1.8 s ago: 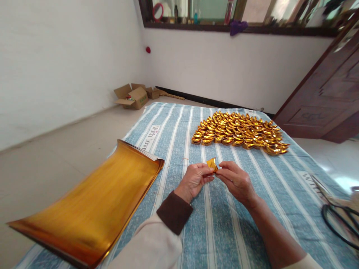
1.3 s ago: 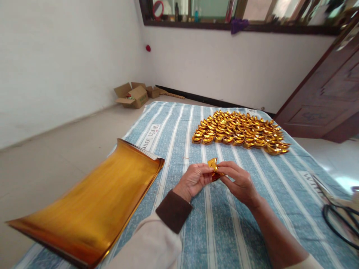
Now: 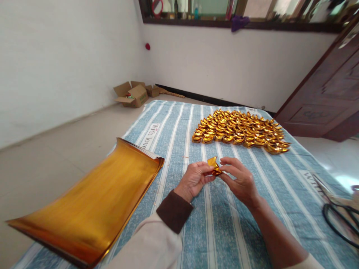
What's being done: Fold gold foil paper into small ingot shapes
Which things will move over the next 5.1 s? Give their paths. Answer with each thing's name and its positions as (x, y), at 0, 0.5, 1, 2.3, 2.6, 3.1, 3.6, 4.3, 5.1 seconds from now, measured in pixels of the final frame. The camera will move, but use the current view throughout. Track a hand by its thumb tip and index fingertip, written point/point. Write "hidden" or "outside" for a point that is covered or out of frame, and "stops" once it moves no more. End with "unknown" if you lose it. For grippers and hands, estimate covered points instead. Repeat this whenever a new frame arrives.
small folded gold foil ingot: (214, 166) (210, 173) (210, 176) (209, 173) (209, 173) (210, 170) (209, 173) stops
left hand: (216, 168)/(212, 167) (212, 171)/(208, 173) (208, 182)/(217, 178) (204, 175)/(207, 173) (205, 172)/(207, 167) (208, 173)/(208, 172) (209, 174)/(208, 174) stops
right hand: (221, 173)/(217, 173) (216, 177)/(213, 180) (217, 181)/(213, 184) (211, 178)/(211, 183) (211, 177)/(210, 182) (210, 175)/(210, 181) (212, 173)/(212, 181) (213, 173)/(213, 182) (213, 174)/(214, 183)

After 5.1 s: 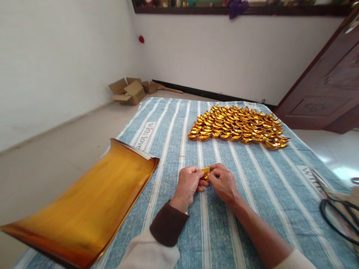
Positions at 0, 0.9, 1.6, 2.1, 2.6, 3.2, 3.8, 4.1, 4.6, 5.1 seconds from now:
left hand: (204, 173)/(205, 175) (204, 177)/(205, 176) (205, 177)/(205, 177) (204, 177)/(206, 177) (207, 178)/(206, 177) (206, 177)/(204, 175) (205, 175)/(205, 176) (206, 177)/(204, 175) (201, 171)/(199, 169) (203, 171)/(200, 169)
right hand: (209, 173)/(209, 182) (210, 174)/(210, 184) (207, 174)/(207, 181) (209, 175)/(206, 181) (208, 174)/(207, 181) (209, 175)/(209, 181) (210, 175)/(211, 182) (209, 174)/(210, 181) (208, 177)/(206, 171) (209, 175)/(206, 169)

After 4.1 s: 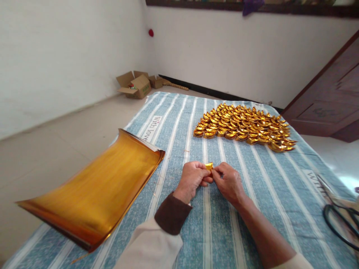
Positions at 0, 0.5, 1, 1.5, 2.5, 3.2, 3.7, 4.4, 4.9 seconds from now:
small folded gold foil ingot: (209, 167) (207, 164) (208, 162) (209, 162) (211, 162) (211, 169) (211, 172) (210, 172) (217, 145)
left hand: (210, 173)/(209, 170) (205, 167)/(203, 164) (207, 167)/(205, 164) (208, 167)/(205, 164) (210, 167)/(206, 164) (210, 167)/(210, 164) (208, 170)/(210, 171) (206, 170)/(208, 171) (204, 163)/(205, 164)
right hand: (213, 170)/(213, 176) (212, 172)/(211, 167) (214, 170)/(211, 164) (215, 169)/(212, 165) (217, 170)/(213, 171) (217, 174)/(210, 175) (216, 175)/(211, 178) (214, 175)/(209, 177) (224, 147)/(219, 150)

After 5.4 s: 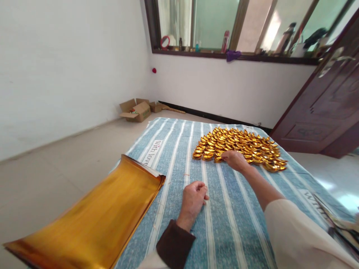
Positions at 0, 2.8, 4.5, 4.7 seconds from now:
gold foil sheet with white back: (101, 217) (112, 214) (225, 223) (223, 214)
left hand: (206, 188)/(208, 188) outside (224, 219)/(222, 215) (221, 200)/(219, 198)

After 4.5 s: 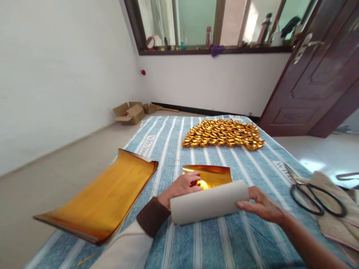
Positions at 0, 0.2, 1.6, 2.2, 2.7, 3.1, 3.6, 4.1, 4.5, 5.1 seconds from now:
gold foil sheet with white back: (209, 194) (208, 188) (208, 182) stops
left hand: (203, 187)/(203, 185) (202, 174)/(201, 174) (214, 205)/(211, 191) (214, 202)/(210, 189) (211, 196)/(207, 189) (211, 196)/(207, 187) (211, 195)/(207, 184) (210, 195)/(206, 183) (211, 195)/(207, 180) (211, 196)/(207, 179)
right hand: (237, 205)/(237, 212) (228, 184)/(223, 185) (225, 178)/(227, 164) (224, 176)/(224, 176) (224, 177)/(224, 177) stops

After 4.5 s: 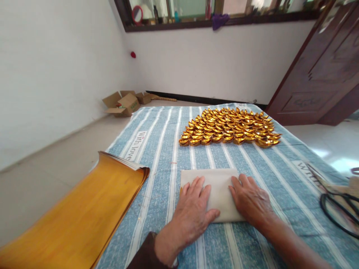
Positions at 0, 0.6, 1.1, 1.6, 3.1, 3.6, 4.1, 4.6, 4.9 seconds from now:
gold foil sheet with white back: (213, 194) (213, 194) (215, 193) (214, 194) (214, 194) (213, 193) (213, 194) (211, 184) (211, 171)
left hand: (217, 212)/(211, 189) (218, 212)/(211, 188) (219, 214)/(212, 189) (222, 223)/(211, 188) (197, 225)/(189, 184) (174, 220)/(178, 188) (178, 212)/(190, 205) (194, 216)/(202, 206) (196, 195)/(203, 184)
right hand: (232, 186)/(234, 185) (234, 187)/(233, 188) (218, 202)/(213, 195) (230, 213)/(223, 195) (218, 242)/(217, 205) (217, 241)/(215, 205) (223, 225)/(216, 209) (231, 210)/(221, 201) (230, 189)/(223, 182)

